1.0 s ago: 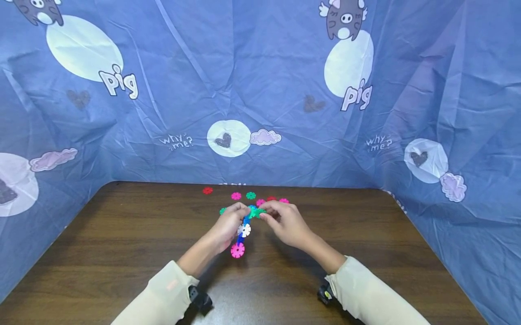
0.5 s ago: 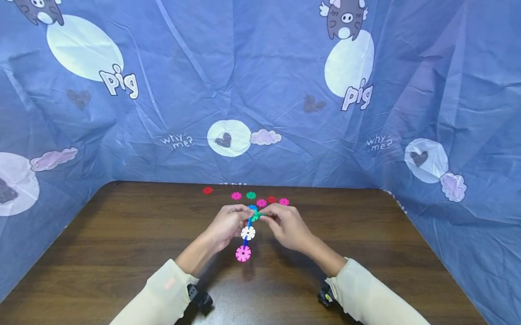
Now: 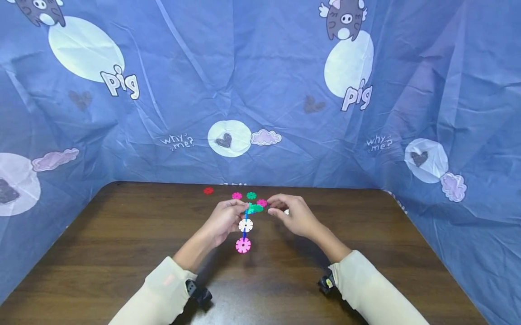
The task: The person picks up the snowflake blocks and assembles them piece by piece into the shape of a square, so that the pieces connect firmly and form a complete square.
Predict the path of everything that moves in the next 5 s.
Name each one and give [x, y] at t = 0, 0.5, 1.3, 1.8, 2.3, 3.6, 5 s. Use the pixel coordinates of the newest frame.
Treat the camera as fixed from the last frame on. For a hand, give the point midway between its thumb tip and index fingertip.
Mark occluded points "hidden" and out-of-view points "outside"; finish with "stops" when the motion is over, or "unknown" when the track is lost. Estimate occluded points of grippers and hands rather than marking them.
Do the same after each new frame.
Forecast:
multicolored snowflake block assembly: [246, 226] [245, 228] [246, 229] [246, 230] [246, 229] [254, 235] [249, 232]
white snowflake block: [287, 212] [289, 212] [288, 213] [280, 216] [272, 215] [270, 216] [266, 213]
right hand: [265, 205] [285, 208] [286, 210] [278, 210] [270, 209] [266, 210] [280, 199]

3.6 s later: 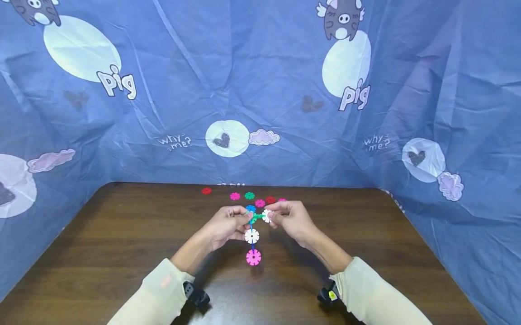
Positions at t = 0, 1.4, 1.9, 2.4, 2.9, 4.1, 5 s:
pink snowflake block: [282, 200] [282, 202] [287, 203] [277, 207] [271, 210] [269, 213] [268, 216]
right hand: [264, 210] [278, 199] [284, 200] [275, 204] [269, 207] [266, 210] [265, 212]

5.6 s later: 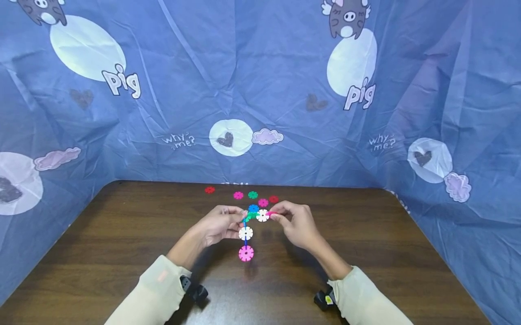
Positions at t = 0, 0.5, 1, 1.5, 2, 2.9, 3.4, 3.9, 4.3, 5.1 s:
multicolored snowflake block assembly: [246, 233] [238, 227] [236, 226] [235, 226] [235, 227] [235, 227] [236, 229] [236, 230] [235, 231] [235, 225]
green snowflake block: [253, 214] [247, 208] [244, 208] [243, 208] [243, 208] [243, 208] [243, 209] [243, 211] [242, 212] [242, 207]
white snowflake block: [263, 215] [256, 208] [253, 208] [252, 208] [252, 208] [252, 209] [252, 209] [252, 211] [251, 212] [251, 207]
pink snowflake block: [272, 215] [267, 207] [264, 208] stops
left hand: [245, 213] [239, 207] [237, 207] [236, 207] [236, 208] [236, 208] [236, 209] [236, 211] [235, 212] [234, 207]
right hand: [268, 211] [270, 203] [269, 205] [271, 207] [271, 201] [267, 203] stops

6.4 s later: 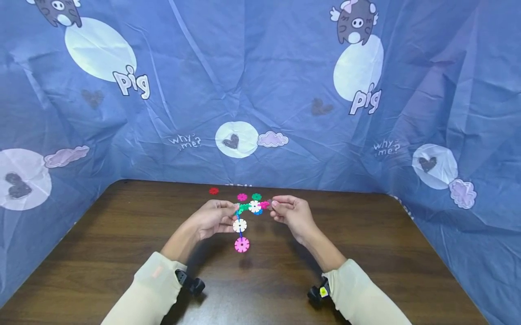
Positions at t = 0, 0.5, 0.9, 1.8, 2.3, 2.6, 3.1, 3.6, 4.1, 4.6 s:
multicolored snowflake block assembly: [240, 226] [245, 229] [239, 239] [244, 243] [242, 244] [244, 241] [241, 247] [241, 249] [239, 250] [248, 250]
green snowflake block: [246, 207] [247, 210] [235, 224] [239, 229] [234, 230] hidden hidden hidden hidden [241, 235]
white snowflake block: [255, 207] [255, 206] [245, 219] [246, 222] [242, 222] [239, 222] [242, 228] [241, 230] [242, 229] [247, 227]
pink snowflake block: [264, 206] [264, 202] [252, 211] [252, 214] [246, 212] hidden hidden hidden [247, 219] [251, 218]
gray snowflake block: [271, 206] [270, 200] [257, 207] [256, 207] [249, 205] [245, 205] [247, 211] [248, 213] [252, 213] [257, 211]
left hand: [238, 207] [244, 204] [248, 210] [252, 205] [246, 207] [241, 207] [245, 212] [245, 214] [248, 211] [251, 211]
right hand: [269, 200] [269, 195] [257, 201] [259, 201] [276, 199] [274, 203] [275, 204] [276, 203] [277, 204] [277, 199]

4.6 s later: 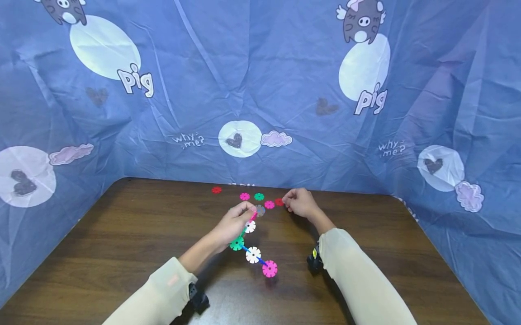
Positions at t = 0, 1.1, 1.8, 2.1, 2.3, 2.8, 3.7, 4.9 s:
multicolored snowflake block assembly: [250, 250] [259, 250] [269, 248] [271, 251] [271, 252] [271, 254] stops
green snowflake block: [243, 235] [248, 238] [255, 240] [257, 242] stops
white snowflake block: [250, 227] [252, 229] [255, 230] [257, 232] [258, 233] stops
red snowflake block: [279, 201] [280, 202] [275, 208] [271, 213] [270, 213] [269, 219] stops
right hand: [280, 199] [279, 200] [272, 205] [270, 210] [270, 212] [268, 216] [269, 214] [265, 216]

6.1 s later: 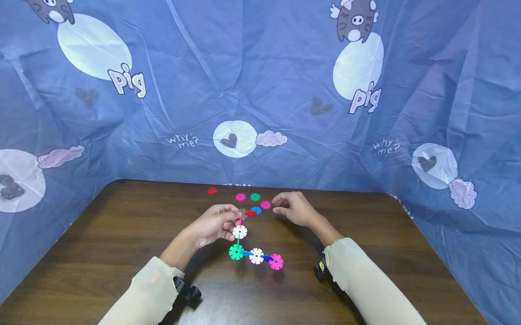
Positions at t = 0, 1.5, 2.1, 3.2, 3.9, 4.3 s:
multicolored snowflake block assembly: [252, 252] [250, 251] [251, 254] [242, 254] [235, 253] [235, 254]
green snowflake block: [238, 242] [237, 241] [238, 243] [230, 243] [222, 243] [222, 243]
white snowflake block: [239, 232] [238, 231] [239, 233] [232, 234] [225, 233] [225, 233]
pink snowflake block: [240, 221] [238, 220] [239, 222] [232, 223] [225, 223] [225, 222]
gray snowflake block: [243, 213] [241, 212] [242, 215] [236, 215] [229, 214] [229, 214]
red snowflake block: [251, 214] [250, 213] [250, 215] [243, 216] [235, 214] [235, 215]
pink snowflake block: [265, 205] [268, 209] [260, 214] [253, 216] [245, 215] [245, 216]
left hand: [241, 214] [239, 215] [240, 215] [233, 217] [225, 216] [226, 216]
right hand: [269, 205] [266, 205] [259, 209] [255, 210] [254, 206] [259, 208]

